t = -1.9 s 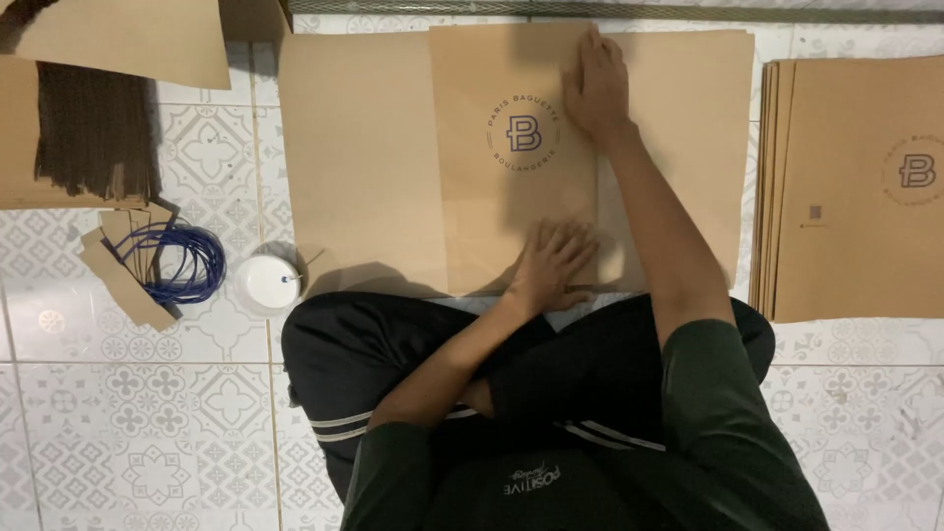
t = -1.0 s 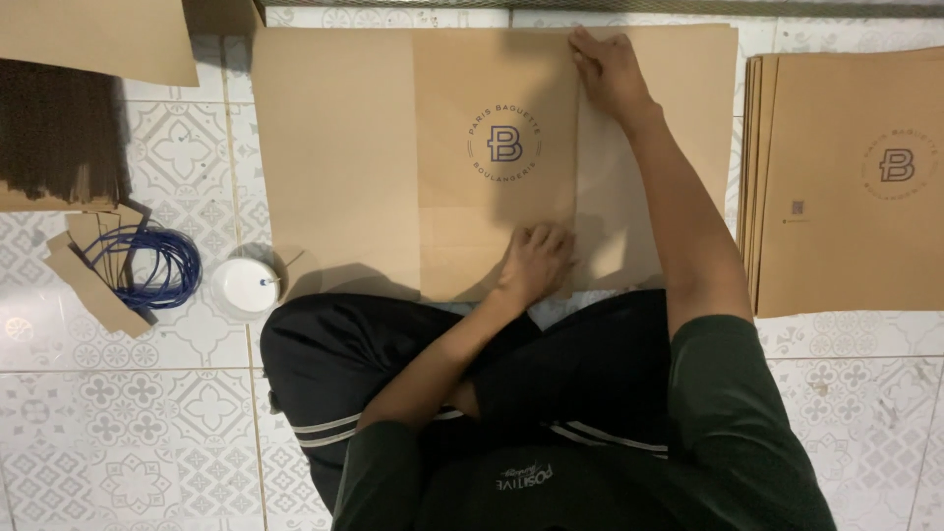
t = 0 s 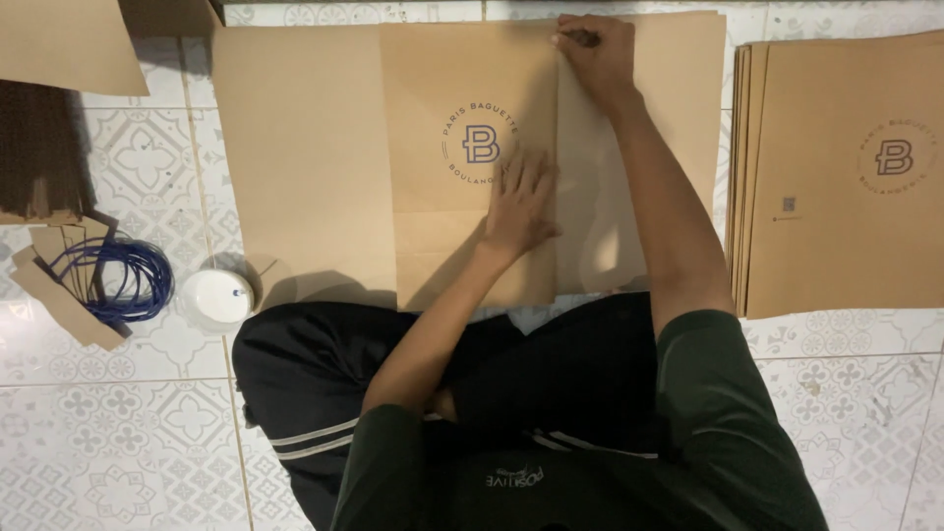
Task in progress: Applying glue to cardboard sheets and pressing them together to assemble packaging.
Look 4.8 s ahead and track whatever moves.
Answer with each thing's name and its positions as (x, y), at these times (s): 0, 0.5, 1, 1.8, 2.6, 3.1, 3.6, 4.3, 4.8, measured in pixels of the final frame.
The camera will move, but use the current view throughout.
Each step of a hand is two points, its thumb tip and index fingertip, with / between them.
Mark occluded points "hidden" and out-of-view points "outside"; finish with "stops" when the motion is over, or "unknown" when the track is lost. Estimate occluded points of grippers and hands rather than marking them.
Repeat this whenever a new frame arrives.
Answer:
left hand: (558, 232)/(552, 165) (556, 236)/(530, 136) (560, 233)/(536, 140) (560, 238)/(545, 137) (556, 226)/(537, 124) (549, 234)/(549, 124) (550, 214)/(528, 156) (323, 219)/(261, 201) (273, 231)/(240, 199)
right hand: (554, 42)/(558, 29) (552, 80)/(555, 49) (559, 213)/(560, 144) (560, 72)/(582, 30) (546, 79)/(591, 31) (562, 235)/(578, 153) (574, 285)/(575, 193) (580, 288)/(570, 187) (556, 201)/(577, 169)

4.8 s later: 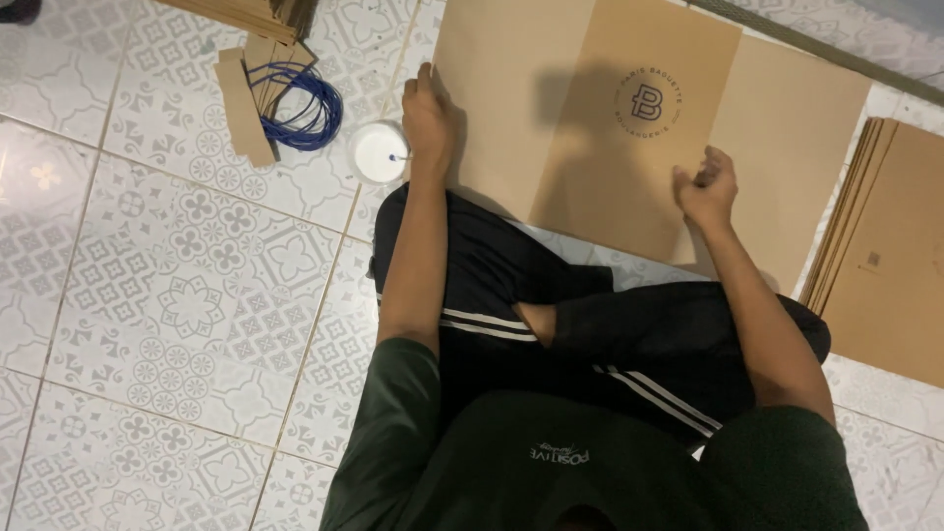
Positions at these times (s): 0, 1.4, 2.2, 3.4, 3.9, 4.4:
brown paper bag with Paris Baguette logo: (631, 124) (652, 138) (670, 135) (672, 136) (663, 124) (662, 112)
left hand: (435, 105)/(426, 63) (583, 129)/(586, 110) (605, 195)/(608, 147) (557, 145)/(559, 111) (550, 137)/(559, 94) (562, 116)/(567, 73)
right hand: (680, 171)/(706, 150) (745, 176)/(738, 180) (602, 124)/(607, 88) (584, 180)/(562, 132) (562, 75)/(569, 34) (582, 7)/(594, 7)

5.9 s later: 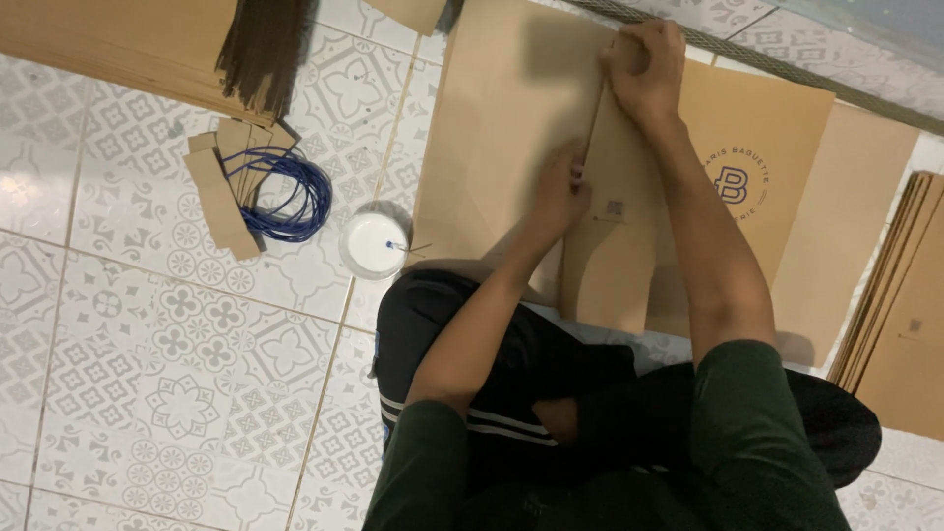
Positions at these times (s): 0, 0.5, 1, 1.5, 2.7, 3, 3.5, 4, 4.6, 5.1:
left hand: (580, 187)/(582, 142) (609, 199)/(617, 161) (599, 191)/(601, 161) (581, 185)/(584, 182) (569, 216)/(573, 151) (572, 218)/(571, 147) (556, 211)/(588, 151) (568, 212)/(586, 159) (563, 172)/(582, 142) (582, 173)/(588, 137)
right hand: (610, 52)/(623, 34) (649, 49)/(651, 64) (629, 55)/(641, 59) (605, 43)/(611, 40) (592, 136)/(604, 93) (591, 104)/(603, 102) (571, 208)/(592, 139) (575, 217)/(592, 157) (574, 214)/(583, 172) (569, 251)/(576, 212)

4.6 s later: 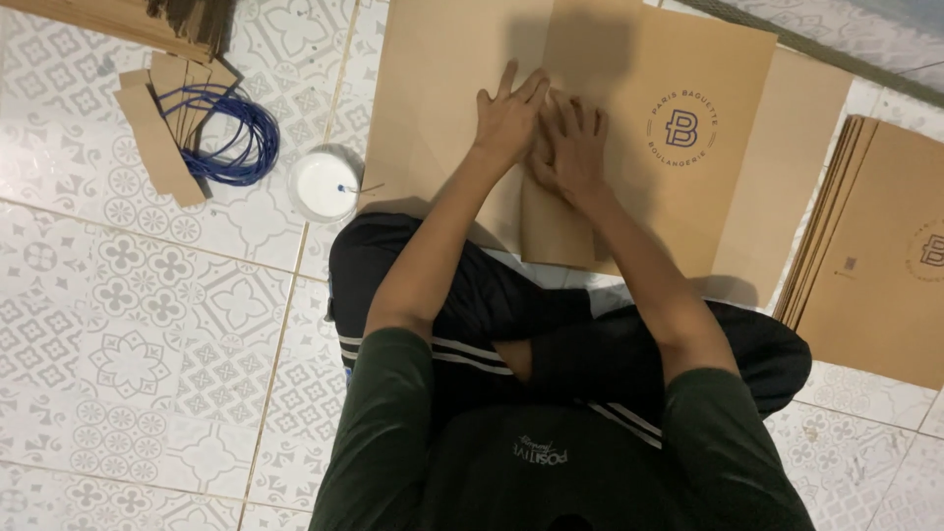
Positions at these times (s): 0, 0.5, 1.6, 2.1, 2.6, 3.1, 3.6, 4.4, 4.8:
brown paper bag with Paris Baguette logo: (643, 140) (645, 138) (637, 136) (639, 136) (640, 133) (644, 133) (643, 133) (610, 133) (603, 130)
left hand: (523, 108)/(541, 76) (541, 110)/(546, 72) (542, 100)/(543, 76) (569, 197)/(581, 153) (581, 174)/(581, 157) (581, 172)/(582, 169) (561, 170)/(562, 170) (456, 203)/(484, 134) (450, 218)/(487, 127)
right hand: (534, 149)/(541, 104) (529, 186)/(535, 146) (512, 235)/(509, 209) (604, 170)/(609, 168) (606, 173)/(615, 158) (601, 176)/(608, 176) (571, 178)/(574, 177) (466, 202)/(494, 127) (469, 197)/(507, 92)

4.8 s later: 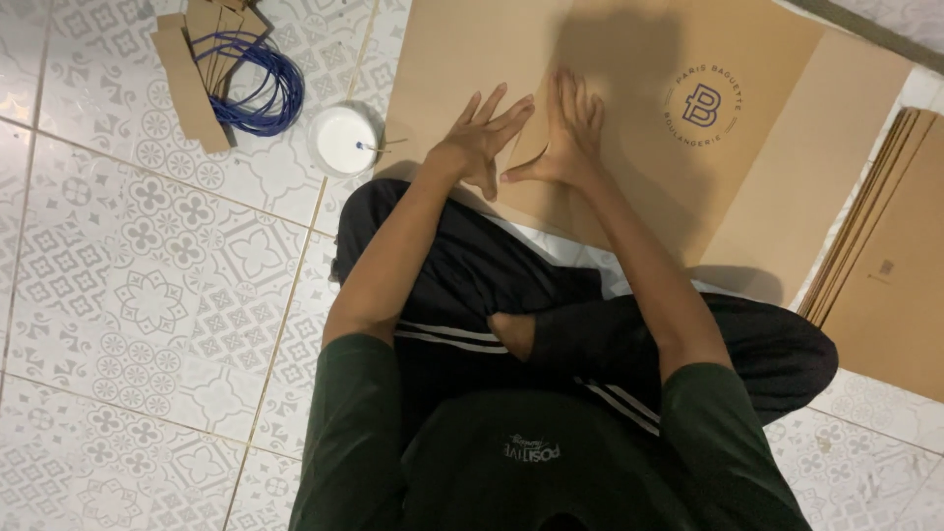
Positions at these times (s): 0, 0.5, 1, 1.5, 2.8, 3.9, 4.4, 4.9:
brown paper bag with Paris Baguette logo: (652, 118) (661, 115) (656, 113) (650, 125) (673, 71) (659, 132) (696, 128) (693, 60)
left hand: (484, 200)/(530, 109) (488, 196)/(521, 99) (501, 182)/(519, 98) (490, 202)/(517, 108) (533, 162)/(540, 115) (538, 162)/(527, 116) (555, 134)/(552, 132) (586, 154)/(572, 144)
right hand: (504, 181)/(554, 74) (542, 72)/(557, 62) (527, 103)/(552, 50) (501, 167)/(542, 88) outside (681, 207)/(718, 167) (760, 179)/(774, 180) outside

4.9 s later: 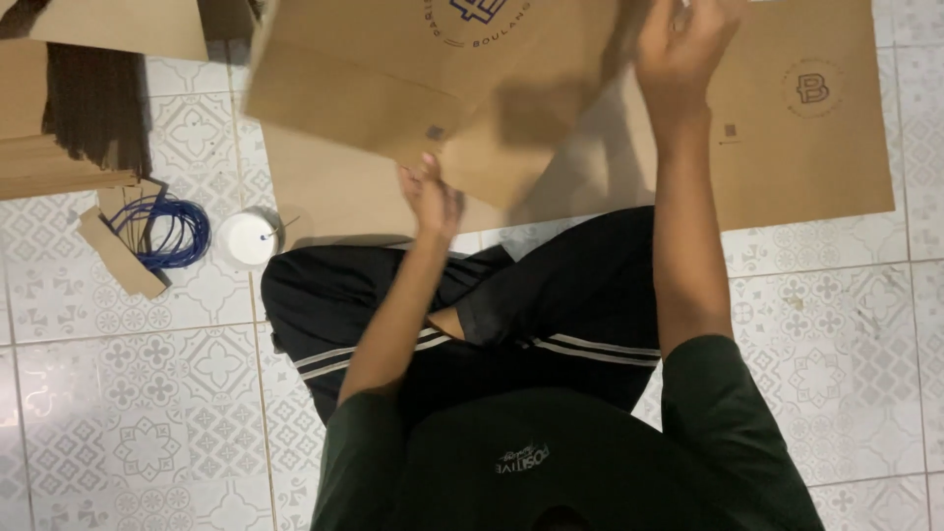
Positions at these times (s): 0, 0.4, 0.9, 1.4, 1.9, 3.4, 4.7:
brown paper bag with Paris Baguette logo: (450, 52) (489, 98) (474, 88) (450, 75) (453, 77) (471, 52) (471, 52)
thin glue brush: (280, 229) (280, 229) (280, 229) (280, 229) (280, 229) (280, 229) (217, 216)
left hand: (430, 157)/(419, 155) (483, 181)/(474, 183) (417, 168)/(421, 173) (443, 175)/(459, 197) (397, 179)/(379, 128) (298, 254)/(271, 217) (267, 254)/(199, 240)
right hand: outside (506, 179)/(507, 134) (505, 216)/(473, 144) (497, 176)/(494, 104) (491, 142)/(500, 116) (472, 203)/(470, 197) (211, 211)/(211, 204)

